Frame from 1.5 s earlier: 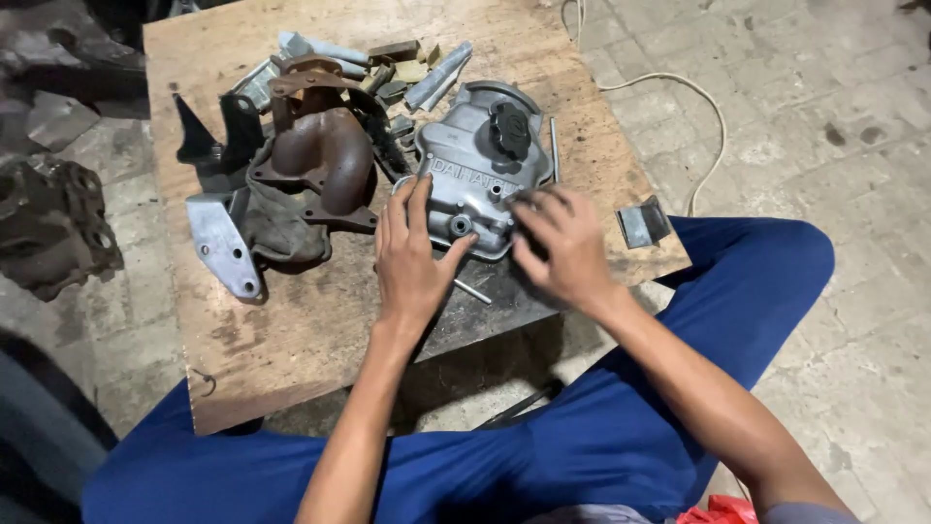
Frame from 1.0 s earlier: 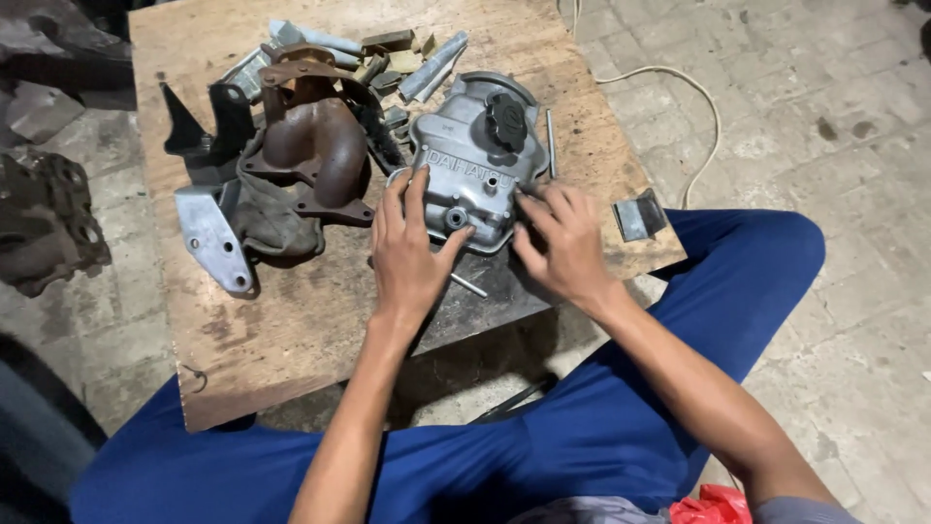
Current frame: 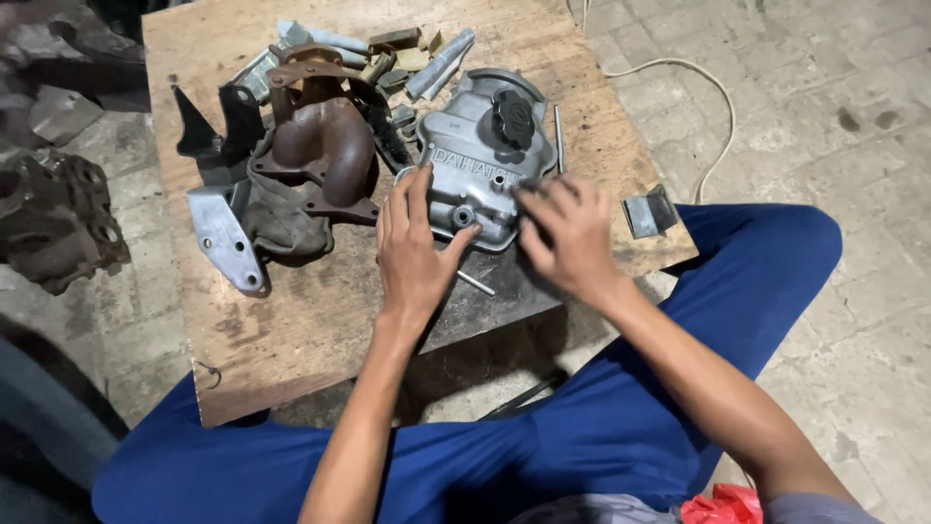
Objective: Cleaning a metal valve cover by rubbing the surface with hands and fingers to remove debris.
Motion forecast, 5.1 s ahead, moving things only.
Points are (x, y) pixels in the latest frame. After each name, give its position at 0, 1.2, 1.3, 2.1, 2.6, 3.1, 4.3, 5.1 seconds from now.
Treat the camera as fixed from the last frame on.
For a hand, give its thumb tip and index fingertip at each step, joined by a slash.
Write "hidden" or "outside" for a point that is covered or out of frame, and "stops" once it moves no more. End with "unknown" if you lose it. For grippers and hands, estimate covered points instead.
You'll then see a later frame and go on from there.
small dark sandpaper piece: (527, 186) (512, 190) (516, 188) (510, 200) (507, 200) (518, 184) hidden (517, 181)
right hand: (523, 219)/(518, 194) (507, 228)/(499, 199) (519, 223)/(507, 198) (504, 245)/(493, 206) (508, 229)/(500, 208) (517, 215)/(504, 195) (499, 237)/(482, 214) (524, 207)/(513, 190)

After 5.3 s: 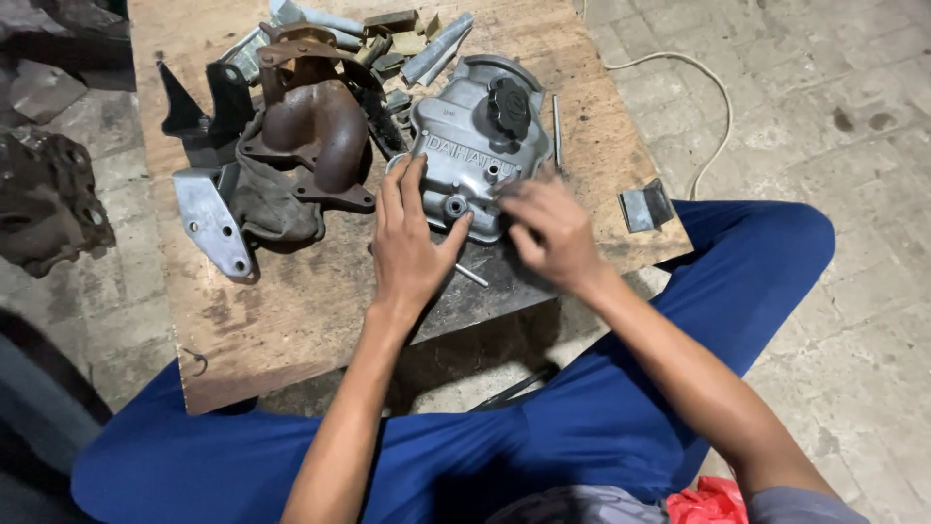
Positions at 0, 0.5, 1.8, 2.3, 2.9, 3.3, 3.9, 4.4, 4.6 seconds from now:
small dark sandpaper piece: (508, 189) (509, 183) (511, 179) (509, 183) (508, 188) (507, 191) (496, 204) (506, 181) (505, 182)
right hand: (505, 219)/(497, 199) (508, 211)/(499, 196) (527, 195)/(511, 186) (499, 222)/(488, 206) (497, 233)/(483, 220) (518, 215)/(507, 200) (506, 224)/(493, 209) (517, 205)/(499, 190) (496, 229)/(488, 213)

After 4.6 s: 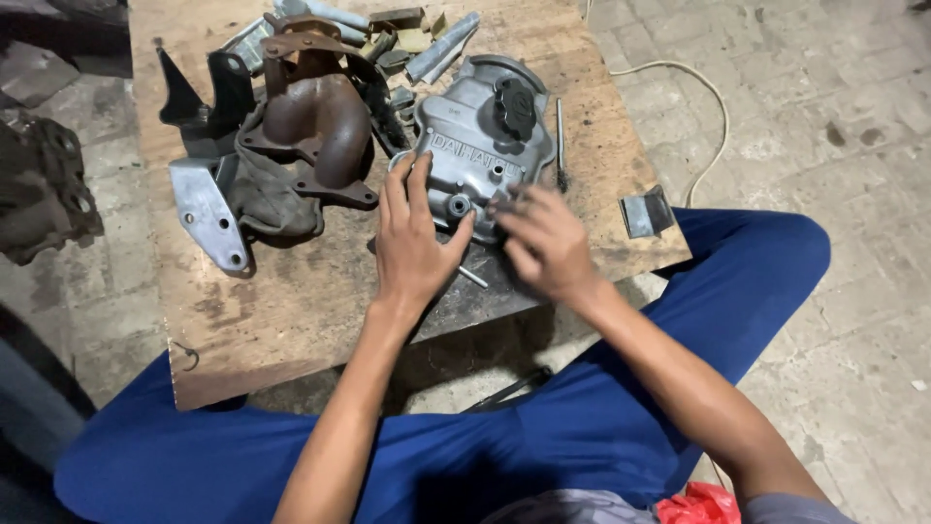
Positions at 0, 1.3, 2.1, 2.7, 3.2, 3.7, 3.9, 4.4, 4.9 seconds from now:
small dark sandpaper piece: (512, 183) (509, 189) hidden hidden hidden (539, 181) (540, 184) (536, 191) (535, 192)
left hand: (470, 214)/(430, 155) (470, 214)/(430, 153) (473, 213)/(435, 154) (476, 214)/(441, 150) (479, 216)/(440, 151) (480, 216)/(441, 152) (475, 216)/(439, 151) (472, 218)/(455, 176) (468, 220)/(452, 175)
right hand: (502, 229)/(494, 213) (508, 214)/(496, 197) (523, 208)/(513, 188) (505, 223)/(490, 197) (516, 215)/(505, 202) (530, 200)/(529, 168) (528, 204)/(535, 164) (523, 206)/(530, 171) (525, 209)/(531, 173)

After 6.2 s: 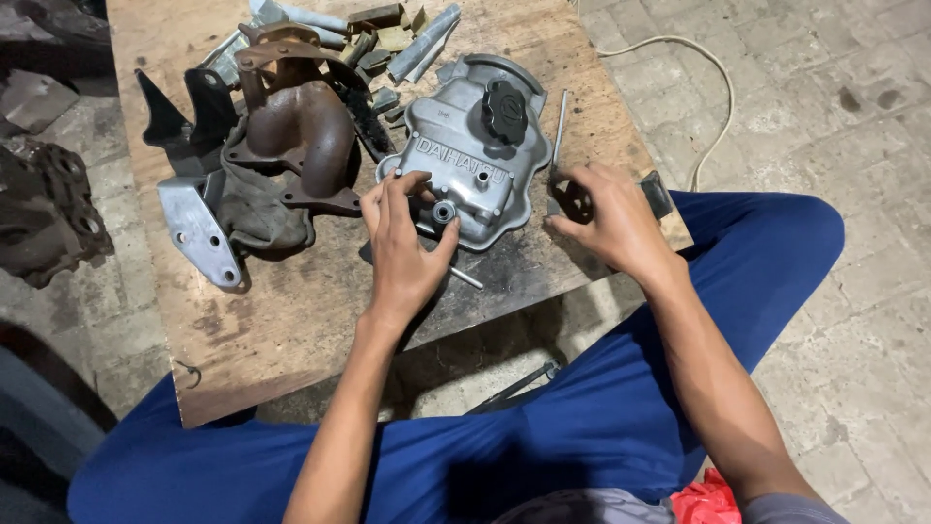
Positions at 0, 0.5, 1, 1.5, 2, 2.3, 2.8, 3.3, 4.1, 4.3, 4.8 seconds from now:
small dark sandpaper piece: (557, 208) (558, 194) (522, 218) (525, 191) (496, 203) (507, 198) (503, 201) hidden hidden hidden hidden
left hand: (455, 226)/(429, 178) (454, 224)/(428, 177) (455, 225)/(425, 179) (457, 227)/(426, 179) (458, 230)/(425, 179) (456, 231)/(422, 180) (456, 230)/(423, 184) (450, 231)/(419, 185) (451, 232)/(421, 195) stops
right hand: (556, 221)/(559, 180) (569, 205)/(561, 164) (525, 227)/(520, 201) (521, 191)/(521, 173) (502, 218)/(496, 217) (525, 207)/(513, 200) (515, 206)/(508, 200) (509, 207)/(501, 205) (491, 210)/(482, 212) (514, 200)/(503, 198) (498, 198)/(484, 202)

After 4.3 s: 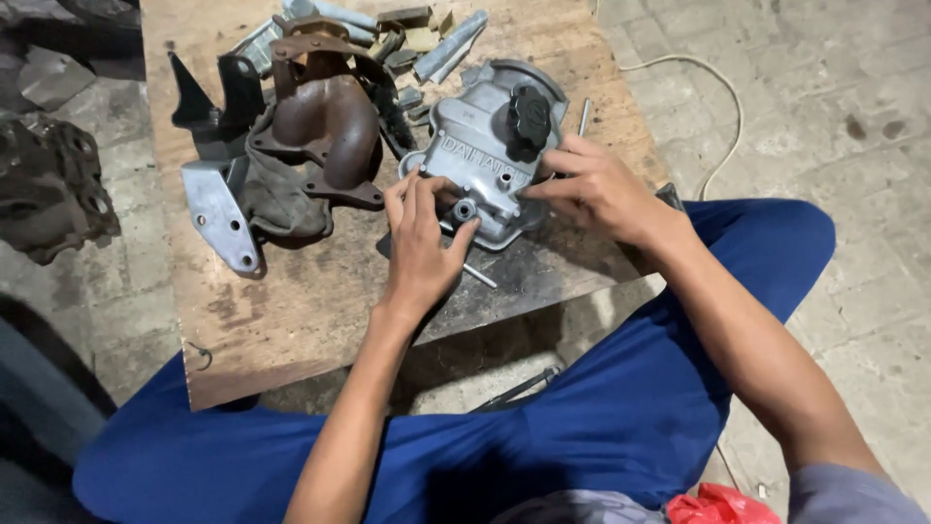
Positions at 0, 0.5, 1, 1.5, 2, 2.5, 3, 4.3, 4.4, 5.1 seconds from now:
right hand: (544, 197)/(531, 196) (527, 196)/(513, 199) (544, 189)/(531, 192) (509, 204)/(505, 207) (506, 198)/(501, 196) (520, 207)/(517, 206) (506, 200)/(499, 195) (536, 197)/(522, 195) (537, 197)/(523, 191) (529, 215)/(514, 200)

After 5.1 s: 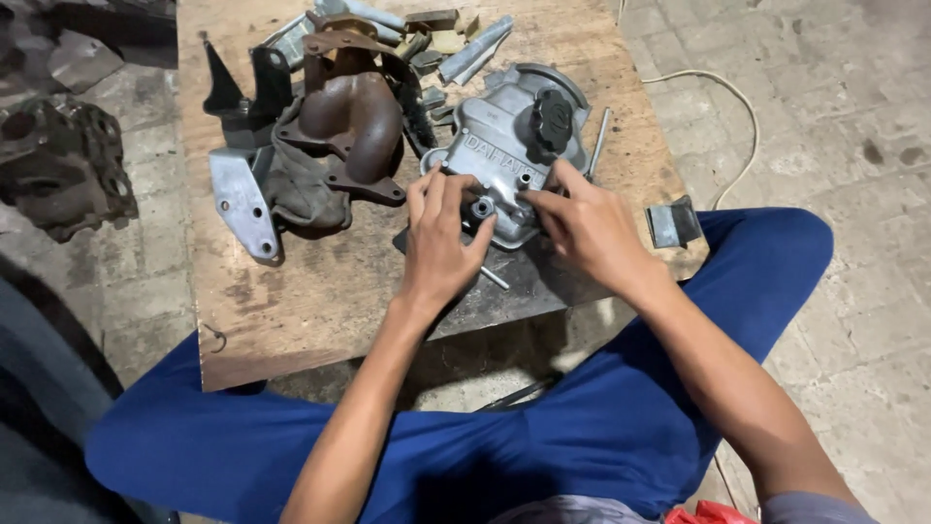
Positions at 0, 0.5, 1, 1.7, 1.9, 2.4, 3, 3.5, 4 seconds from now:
small dark sandpaper piece: (524, 196) hidden hidden (565, 187) (533, 213) (531, 216) (542, 199) stops
right hand: (545, 217)/(531, 202) (528, 213)/(520, 201) (521, 205)/(511, 196) (573, 191)/(562, 174) (544, 213)/(534, 209) (532, 220)/(523, 220) (557, 202)/(547, 198) (547, 210)/(533, 205) (546, 205)/(535, 202)

